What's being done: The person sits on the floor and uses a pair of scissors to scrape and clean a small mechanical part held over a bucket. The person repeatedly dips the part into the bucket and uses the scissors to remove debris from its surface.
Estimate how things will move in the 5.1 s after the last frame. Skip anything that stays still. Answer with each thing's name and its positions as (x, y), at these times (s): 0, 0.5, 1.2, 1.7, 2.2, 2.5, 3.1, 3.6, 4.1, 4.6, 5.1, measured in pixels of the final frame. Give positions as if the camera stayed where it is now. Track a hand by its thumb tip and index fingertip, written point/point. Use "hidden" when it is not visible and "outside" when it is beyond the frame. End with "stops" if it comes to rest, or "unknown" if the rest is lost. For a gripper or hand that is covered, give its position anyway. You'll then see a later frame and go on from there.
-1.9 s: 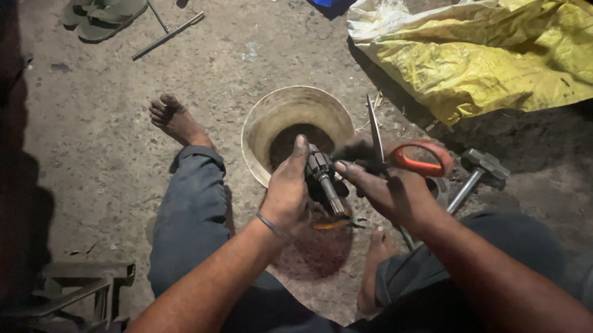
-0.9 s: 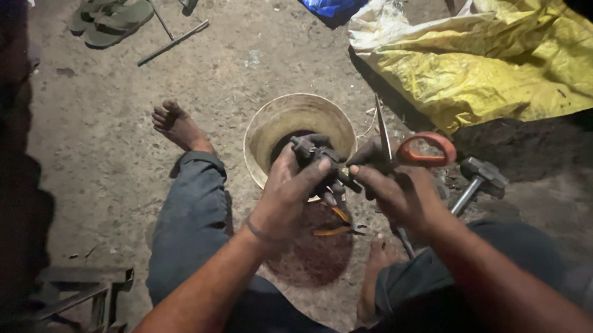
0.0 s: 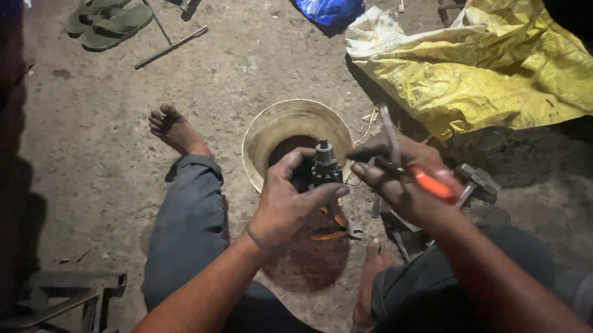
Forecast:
small metal motor armature: (325, 170) (323, 163) (302, 151) (322, 143) (321, 143) (319, 139) (337, 164) (260, 104) (322, 152) (296, 123) (284, 132)
orange-handled scissors: (400, 168) (388, 187) (379, 193) (398, 170) (356, 162) (363, 166) (410, 158) (411, 174) (451, 133) (382, 162) (423, 117)
left hand: (342, 189)/(330, 164) (331, 170)/(327, 157) (318, 143)/(308, 142) (318, 154)/(315, 131) (325, 156)/(316, 134) (324, 149)/(315, 126) (330, 178)/(336, 147) (268, 118)/(252, 91) (311, 161)/(317, 135) (288, 128)/(297, 114) (259, 136)/(275, 114)
right hand: (357, 169)/(352, 158) (354, 176)/(357, 164) (339, 195)/(340, 186) (367, 171)/(359, 163) (355, 171)/(346, 161) (353, 169)/(345, 166) (404, 128)/(393, 123) (392, 150)/(378, 148) (452, 106)/(443, 78) (361, 153)/(352, 146) (401, 116)/(401, 114)

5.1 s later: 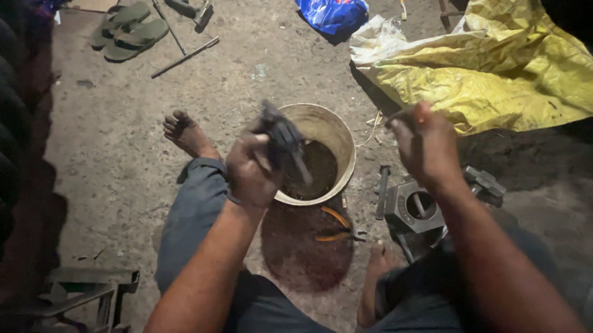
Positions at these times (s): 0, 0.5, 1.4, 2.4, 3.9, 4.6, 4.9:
small metal motor armature: (284, 137) (293, 121) (298, 146) (249, 124) (320, 159) (329, 182) (325, 180)
orange-handled scissors: (419, 125) (406, 138) (402, 136) (385, 131) (412, 152) (394, 167) (398, 167)
left hand: (260, 140)/(276, 120) (296, 128)/(289, 109) (282, 152)/(299, 126) (241, 120)/(238, 112) (311, 166)/(320, 143) (328, 189)/(328, 167) (331, 194)/(322, 169)
right hand: (398, 123)/(399, 122) (373, 140)/(368, 113) (367, 136)/(374, 134) (359, 121)/(361, 123) (378, 155)/(390, 144) (369, 169)/(374, 161) (374, 169)/(378, 165)

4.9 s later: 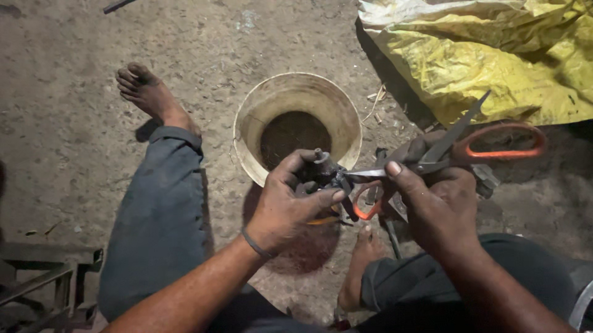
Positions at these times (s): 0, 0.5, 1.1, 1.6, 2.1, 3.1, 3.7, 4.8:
small metal motor armature: (332, 178) (331, 179) (332, 173) (330, 161) (314, 151) (343, 170) (284, 129) (324, 160)
orange-handled scissors: (423, 167) (411, 169) (407, 162) (426, 157) (402, 160) (435, 148) (428, 155) (394, 142)
left hand: (339, 196)/(328, 163) (342, 197)/(329, 166) (344, 192)/(330, 160) (326, 167)/(321, 143) (295, 146)/(316, 134) (333, 178)/(348, 148) (288, 127)/(284, 112) (330, 171)/(326, 131)
right hand: (393, 168)/(397, 163) (381, 170)/(383, 171) (383, 162)/(392, 148) (406, 159)/(397, 149) (365, 162)/(373, 165) (418, 122)/(420, 123) (395, 146)/(398, 141) (377, 132)/(379, 132)

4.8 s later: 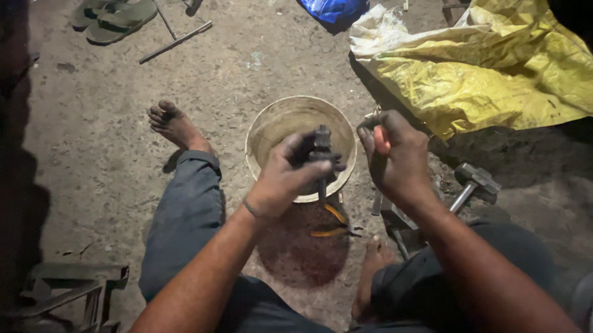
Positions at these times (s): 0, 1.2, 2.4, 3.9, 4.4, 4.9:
small metal motor armature: (322, 157) (290, 132) (296, 132) (310, 163) (307, 152) (236, 126)
orange-handled scissors: (381, 140) (371, 144) (386, 144) (375, 151) (383, 156) (436, 146)
left hand: (327, 164)/(324, 134) (305, 140)/(305, 119) (307, 142)/(296, 118) (316, 168)/(323, 145) (317, 155)/(305, 133) (228, 112)/(226, 107)
right hand: (365, 131)/(368, 132) (368, 135)/(358, 119) (359, 145)/(360, 142) (346, 155)/(350, 155) (355, 151)/(362, 149) (442, 112)/(441, 117)

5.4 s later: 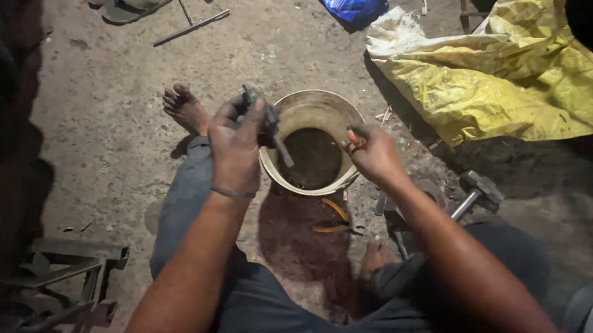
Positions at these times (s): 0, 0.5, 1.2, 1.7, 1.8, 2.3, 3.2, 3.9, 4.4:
small metal motor armature: (266, 122) (301, 133) (333, 156) (329, 160) (327, 155) (332, 154) (340, 167) (337, 176) (341, 173)
orange-handled scissors: (355, 140) (404, 142) (417, 161) (403, 182) (392, 187) (394, 192) (412, 167) (403, 173) (430, 170)
left hand: (259, 101)/(260, 98) (300, 121)/(301, 103) (338, 168)/(332, 140) (343, 171)/(323, 145) (343, 167)/(322, 143) (344, 175)/(326, 140) (339, 180)/(343, 150) (335, 186)/(347, 147) (338, 186)/(340, 141)
right hand: (345, 136)/(348, 127) (388, 122)/(381, 122) (377, 158)/(377, 150) (357, 171)/(360, 159) (362, 162)/(364, 149) (363, 162)/(359, 148) (378, 163)/(376, 159) (370, 171)/(369, 169) (390, 165)/(390, 160)

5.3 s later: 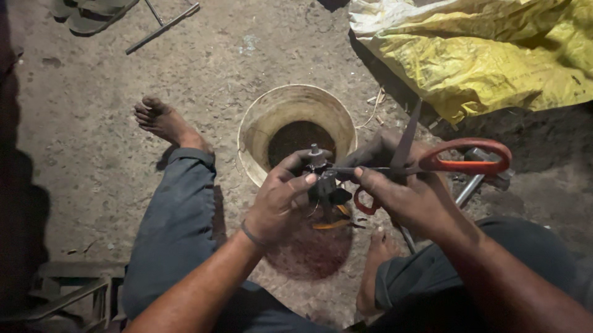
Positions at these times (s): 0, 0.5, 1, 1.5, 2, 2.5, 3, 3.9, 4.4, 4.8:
small metal motor armature: (323, 179) (317, 181) (320, 176) (320, 179) (317, 182) (317, 185) (312, 176) (319, 173) (311, 162) (301, 168)
orange-handled scissors: (398, 171) (388, 172) (397, 167) (392, 171) (394, 165) (388, 168) (387, 165) (405, 153) (346, 173) (386, 151)
left hand: (310, 177)/(326, 155) (310, 181)/(327, 161) (315, 189)/(329, 155) (312, 190)/(329, 158) (312, 197)/(324, 161) (317, 199)/(329, 163) (323, 194)/(324, 162) (313, 177)/(325, 148) (295, 156)/(315, 140) (282, 156)/(317, 142)
right hand: (359, 171)/(358, 166) (354, 177)/(352, 170) (359, 169)/(355, 164) (355, 172)/(353, 168) (360, 170)/(358, 165) (355, 172)/(356, 170) (357, 169)/(355, 171) (374, 154)/(355, 157) (333, 188)/(342, 181) (360, 157)/(358, 158)

